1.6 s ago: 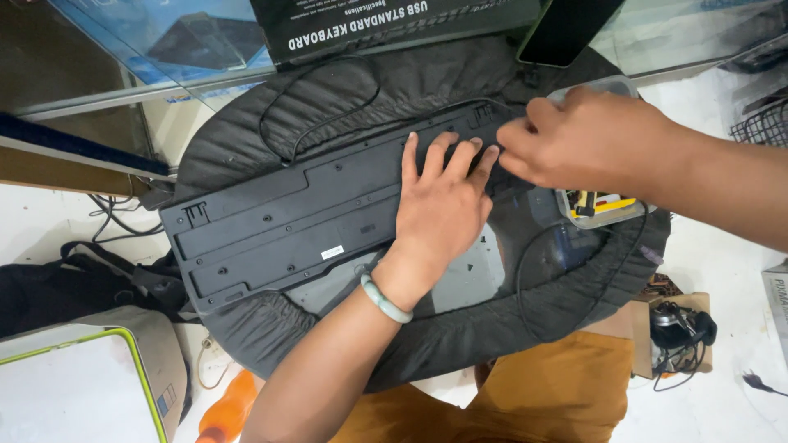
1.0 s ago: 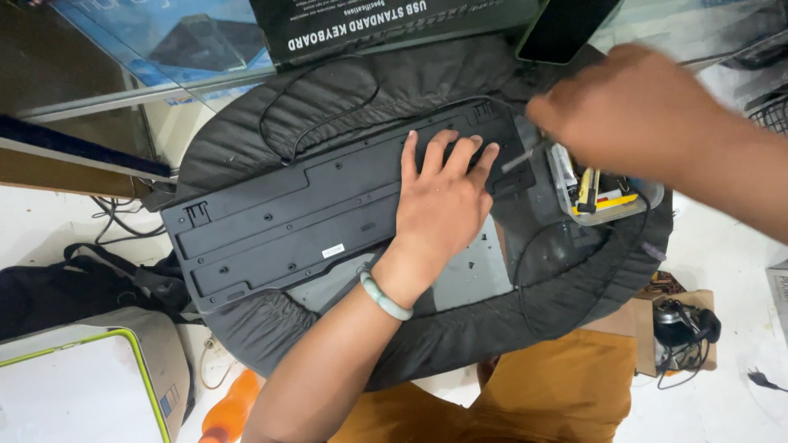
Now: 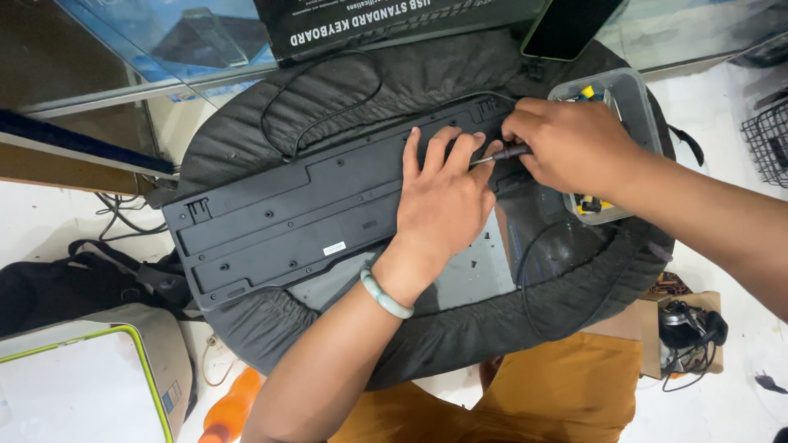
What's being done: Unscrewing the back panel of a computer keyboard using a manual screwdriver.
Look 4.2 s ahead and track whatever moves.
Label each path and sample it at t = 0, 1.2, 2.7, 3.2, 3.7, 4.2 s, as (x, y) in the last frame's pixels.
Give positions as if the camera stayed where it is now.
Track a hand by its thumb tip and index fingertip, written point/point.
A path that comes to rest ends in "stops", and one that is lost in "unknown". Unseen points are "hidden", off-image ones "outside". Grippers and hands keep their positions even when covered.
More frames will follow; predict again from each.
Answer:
black-handled screwdriver: (515, 151) (519, 157) (599, 88) (584, 139) (574, 144) (573, 144)
left hand: (482, 186)/(491, 158) (477, 176)/(487, 158) (489, 196)/(519, 181) (498, 203)/(519, 187) (488, 204)/(519, 184) (494, 201)/(521, 185)
right hand: (524, 157)/(516, 137) (524, 171)/(520, 149) (574, 103)/(616, 57) (562, 150)/(568, 135) (556, 156)/(566, 140) (550, 158)/(565, 141)

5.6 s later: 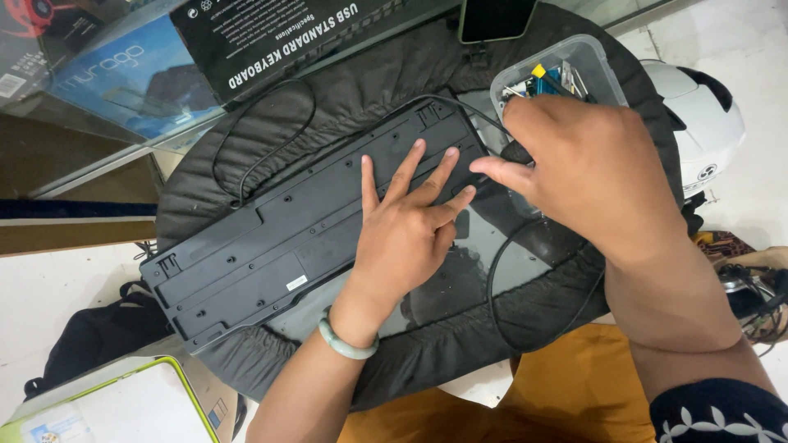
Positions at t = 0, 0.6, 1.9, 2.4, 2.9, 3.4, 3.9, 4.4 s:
black-handled screwdriver: (515, 153) hidden hidden hidden (488, 181) (488, 183) (488, 185) (511, 176)
right hand: (477, 170)/(543, 149) (453, 180)/(507, 197) (501, 170)/(519, 176) (533, 166)/(544, 175) (531, 166)/(555, 179) (498, 164)/(527, 170) (533, 164)/(537, 178) (530, 181)/(520, 176)

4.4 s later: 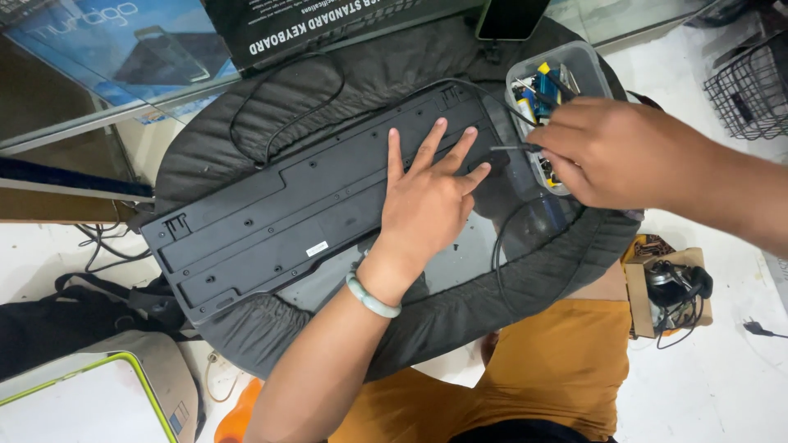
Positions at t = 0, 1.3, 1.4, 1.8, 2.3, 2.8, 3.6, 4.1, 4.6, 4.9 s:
black-handled screwdriver: (532, 148) hidden hidden hidden (486, 199) (579, 121) (557, 145) (548, 145) (536, 131) (538, 144)
left hand: (467, 193)/(487, 170) (467, 189)/(488, 169) (465, 192)/(489, 169) (466, 197)/(489, 171) (467, 202)/(481, 180) (482, 169)/(476, 131) (489, 164)/(480, 126) stops
right hand: (550, 152)/(539, 148) (514, 141)/(543, 148) (534, 148)/(551, 155) (521, 144)/(528, 153) (524, 176)/(508, 173) (545, 132)/(560, 112) (530, 137)/(544, 145) (516, 147)/(540, 149) (510, 137)/(551, 130) (522, 165)/(520, 121)

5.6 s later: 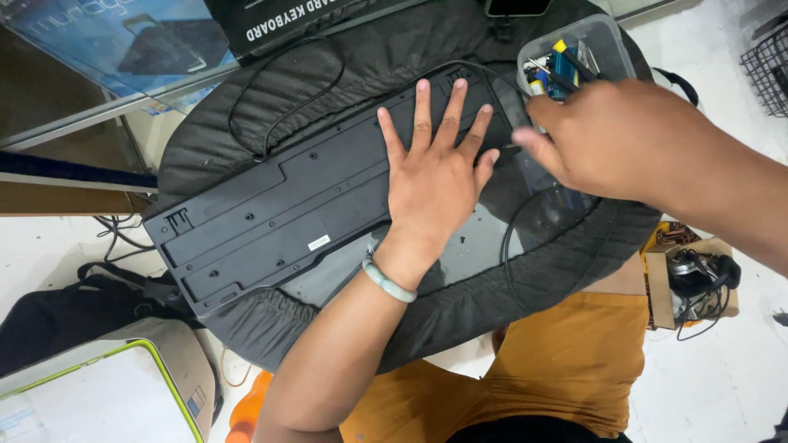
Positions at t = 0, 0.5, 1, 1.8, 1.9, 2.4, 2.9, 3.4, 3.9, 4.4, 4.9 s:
black USB keyboard: (331, 188) (331, 188) (331, 188) (331, 188) (331, 188) (336, 181) (341, 168) (414, 116) (457, 103) (454, 117) (455, 115)
black-handled screwdriver: (522, 145) (544, 143) (511, 147) (477, 209) (474, 208) (495, 130) (554, 75) (674, 21) (682, 38) (545, 49) (490, 63)
left hand: (495, 154)/(487, 109) (495, 152)/(488, 107) (484, 146)/(486, 100) (411, 126)/(431, 101) (411, 127)/(427, 103) (380, 118)/(371, 88) (368, 110)/(379, 82) (331, 123)/(337, 59) (367, 113)/(381, 87) (445, 152)/(421, 84) (446, 148)/(425, 105)
right hand: (533, 138)/(556, 122) (579, 147)/(576, 143) (512, 153)/(510, 138) (478, 209)/(477, 199) (472, 212)/(470, 200) (474, 136)/(514, 110) (519, 99)/(527, 89) (617, 49)/(627, 35) (641, 37)/(670, 37) (512, 70)/(553, 17) (477, 85)/(508, 19)

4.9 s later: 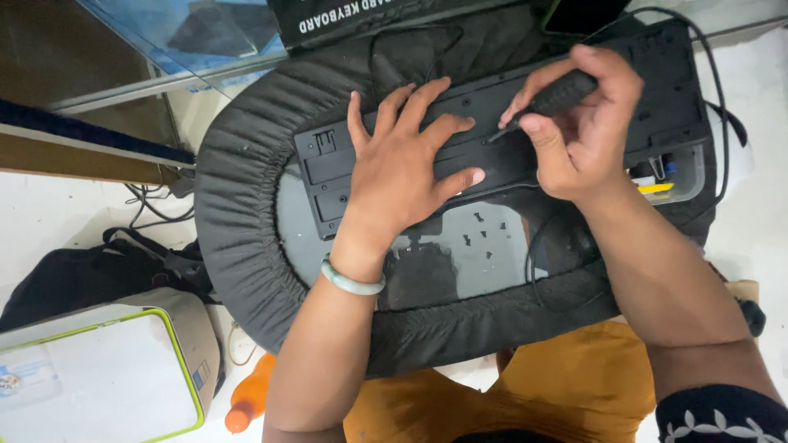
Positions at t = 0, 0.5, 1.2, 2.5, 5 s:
black-handled screwdriver: (548, 101) (531, 111) hidden hidden hidden
left hand: (483, 173)/(467, 127) (483, 173)/(466, 130) (478, 181)/(463, 141) (483, 179)/(485, 133) (356, 163)/(377, 122)
right hand: (530, 120)/(575, 62) (507, 124)/(547, 74) (484, 128)/(547, 128) (502, 155)/(459, 133) unknown

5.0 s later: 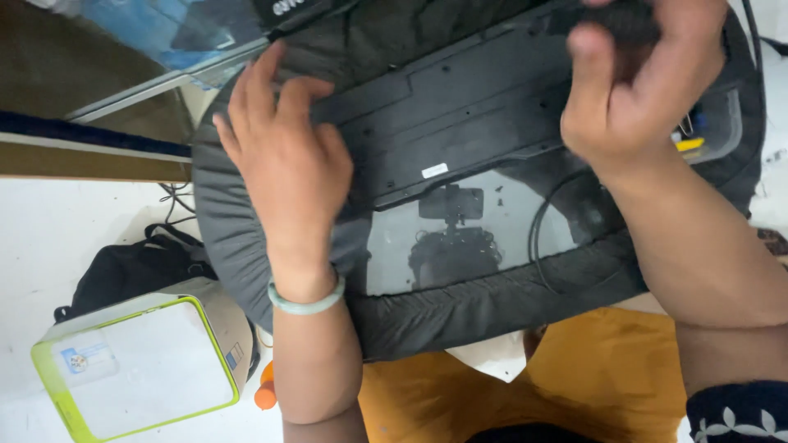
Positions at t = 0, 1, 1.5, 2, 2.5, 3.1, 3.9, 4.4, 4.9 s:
black-handled screwdriver: hidden (441, 100) (260, 103) (266, 82) (251, 116) (250, 125) (238, 106) hidden hidden
left hand: (321, 145)/(337, 99) (232, 104)/(251, 84) (241, 125)/(274, 110) (269, 120)/(290, 112) (268, 122)/(292, 114) (274, 120)/(294, 114) (268, 121)/(290, 114) (263, 126)/(287, 118) (258, 126)/(270, 133)

